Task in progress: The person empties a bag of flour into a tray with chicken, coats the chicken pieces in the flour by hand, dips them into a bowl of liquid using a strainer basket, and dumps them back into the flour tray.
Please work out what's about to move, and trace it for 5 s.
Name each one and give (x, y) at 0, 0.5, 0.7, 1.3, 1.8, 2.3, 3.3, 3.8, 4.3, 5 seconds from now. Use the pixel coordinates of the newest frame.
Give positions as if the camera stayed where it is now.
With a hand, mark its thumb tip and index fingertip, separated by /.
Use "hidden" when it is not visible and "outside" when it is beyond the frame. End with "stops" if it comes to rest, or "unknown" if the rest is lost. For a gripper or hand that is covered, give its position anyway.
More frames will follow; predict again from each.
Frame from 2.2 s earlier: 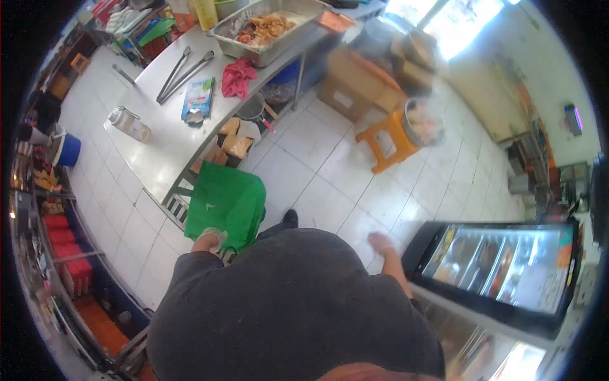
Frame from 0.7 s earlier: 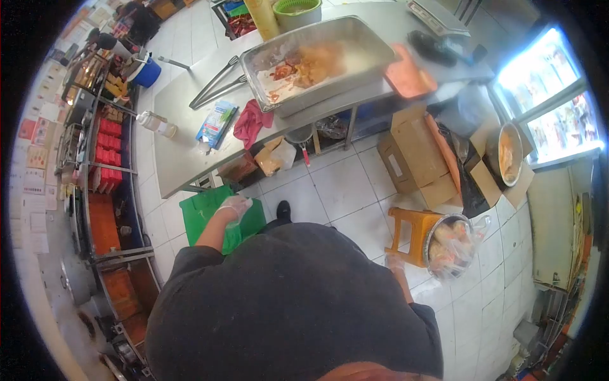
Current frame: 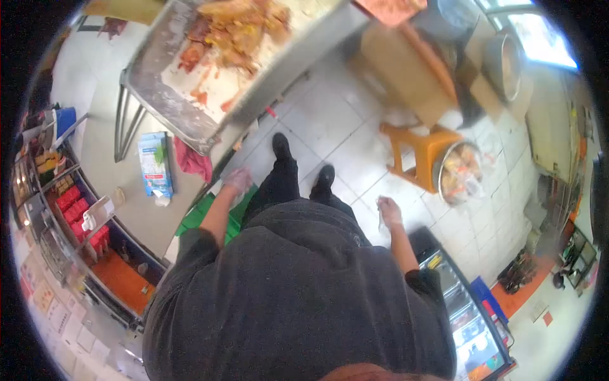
pile of raw chicken pieces: (233, 33) (233, 33) (233, 33) (233, 24) (241, 38) (235, 29) (239, 28) (236, 34) (244, 39) (244, 39)
left hand: (248, 172)/(252, 175) (139, 86)/(159, 78) (188, 35)/(198, 41) (193, 35)/(188, 47) (192, 39)/(181, 44) (170, 26)/(181, 37) (199, 31)/(192, 32) (231, 76)/(208, 93) (227, 99)/(213, 91) (216, 116)/(203, 103)
right hand: (380, 200)/(382, 199) outside outside outside outside outside outside outside outside (256, 131)/(260, 123)

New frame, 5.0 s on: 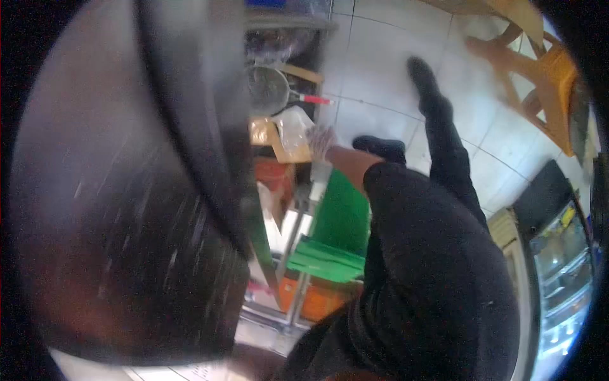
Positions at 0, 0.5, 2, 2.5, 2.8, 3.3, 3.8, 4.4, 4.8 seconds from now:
clear plastic flour bag: (292, 133) (296, 142) (94, 362) hidden hidden hidden hidden hidden hidden
left hand: (208, 298)/(185, 287) (211, 269)/(196, 259) (115, 356)/(99, 323) unknown
right hand: (312, 146)/(312, 132) (292, 129)/(293, 127) unknown

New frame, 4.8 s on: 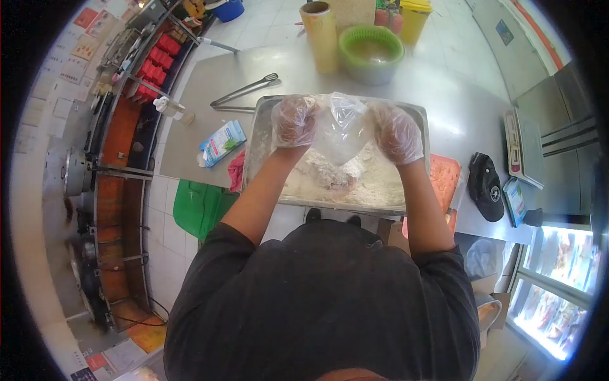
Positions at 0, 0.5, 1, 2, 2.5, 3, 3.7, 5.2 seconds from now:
clear plastic flour bag: (341, 127) (341, 127) (327, 122) (145, 255) (165, 283) (158, 245) (188, 224) hidden
left hand: (315, 109)/(313, 106) (318, 115)/(316, 107) (295, 109)/(289, 104) (139, 268)/(144, 269) (166, 293)/(167, 290) (149, 250)/(152, 249) (170, 223)/(172, 224) (308, 126)/(312, 134)
right hand: (375, 122)/(371, 110) (376, 117)/(368, 106) (353, 120)/(344, 109) (143, 193)/(138, 186) (116, 195)/(114, 188) (112, 176)/(107, 172) (144, 202)/(142, 196) (353, 122)/(362, 119)

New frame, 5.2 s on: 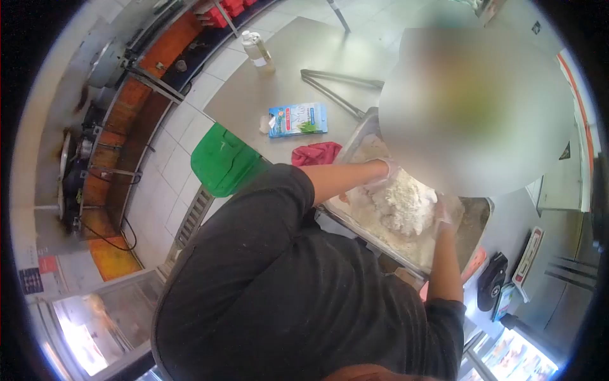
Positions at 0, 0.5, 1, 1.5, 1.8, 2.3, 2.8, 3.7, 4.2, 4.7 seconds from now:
pile of raw chicken pieces: (404, 200) (407, 201) (404, 202) (406, 192) (409, 197) (406, 199) (411, 191) (409, 188) (408, 192) (414, 197)
left hand: (405, 163)/(400, 169) (399, 179)/(404, 181) (396, 196)/(394, 195) (381, 152)/(379, 151) (412, 167)/(413, 172) (377, 180)/(374, 175) (415, 181)/(420, 186) (400, 189)/(395, 177) (410, 161)/(405, 162) (403, 166)/(402, 164)
right hand: (443, 186)/(447, 184) (427, 194)/(431, 182) (420, 205)/(410, 205) (454, 189)/(456, 183) (441, 172)/(438, 169) (449, 198)/(452, 194) (432, 196)/(428, 194) (422, 210)/(426, 202) (440, 168)/(430, 165) (444, 202)/(449, 197)

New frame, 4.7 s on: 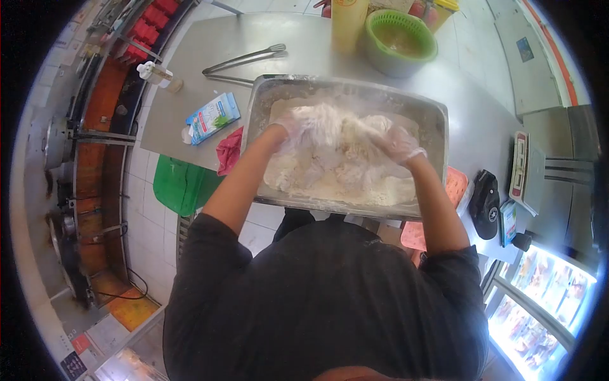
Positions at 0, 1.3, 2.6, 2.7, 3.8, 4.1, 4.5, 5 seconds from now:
pile of raw chicken pieces: (338, 145) (339, 152) (327, 160) (327, 164) (329, 157) (335, 155) (355, 166) (388, 181)
left hand: (310, 118)/(313, 116) (320, 101)/(325, 109) (310, 137)/(309, 135) (295, 146)/(293, 136) (303, 131)/(306, 125) (308, 130)/(307, 126) (317, 118)/(317, 110) (350, 127)/(347, 120)
right hand: (366, 137)/(380, 129) (357, 101)/(361, 103) (372, 134)/(374, 126) (380, 150)/(379, 145) (378, 121)/(385, 113) (358, 131)/(358, 123) (372, 129)/(379, 123) (379, 137)/(373, 129)

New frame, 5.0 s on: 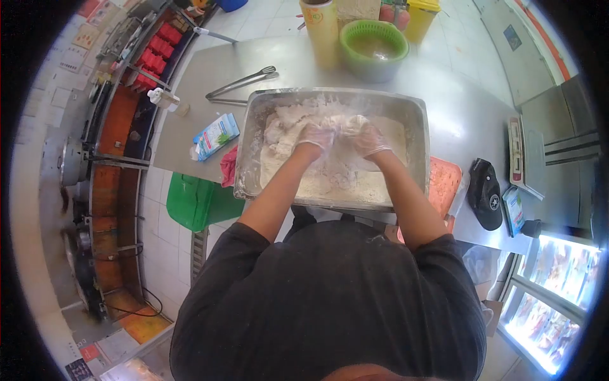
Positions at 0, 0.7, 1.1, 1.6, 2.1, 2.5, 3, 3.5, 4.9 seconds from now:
large stainless steel tray: (332, 150) (334, 148) (346, 116) stops
pile of raw chicken pieces: (330, 148) (345, 119) (345, 119) (280, 79) (283, 76) (267, 67) (279, 79) (288, 81) (319, 69)
flour-coated chicken piece: hidden hidden hidden hidden (349, 75) (320, 66) (321, 68) (365, 43) (366, 31)
left hand: (330, 129)/(329, 124) (290, 180)/(298, 166) (308, 104)/(302, 103) (323, 92)/(326, 91) (326, 97)/(332, 95) (332, 88)/(337, 88) (332, 114)/(336, 107) (313, 119)/(320, 111) (343, 79)/(351, 83)
right hand: (357, 134)/(352, 128) (385, 118)/(393, 117) (375, 95)/(382, 77) (334, 91)/(339, 81) (353, 75)/(359, 70) (321, 80)/(326, 69) (327, 76)/(331, 66) (359, 41)/(368, 38) (357, 124)/(371, 117)

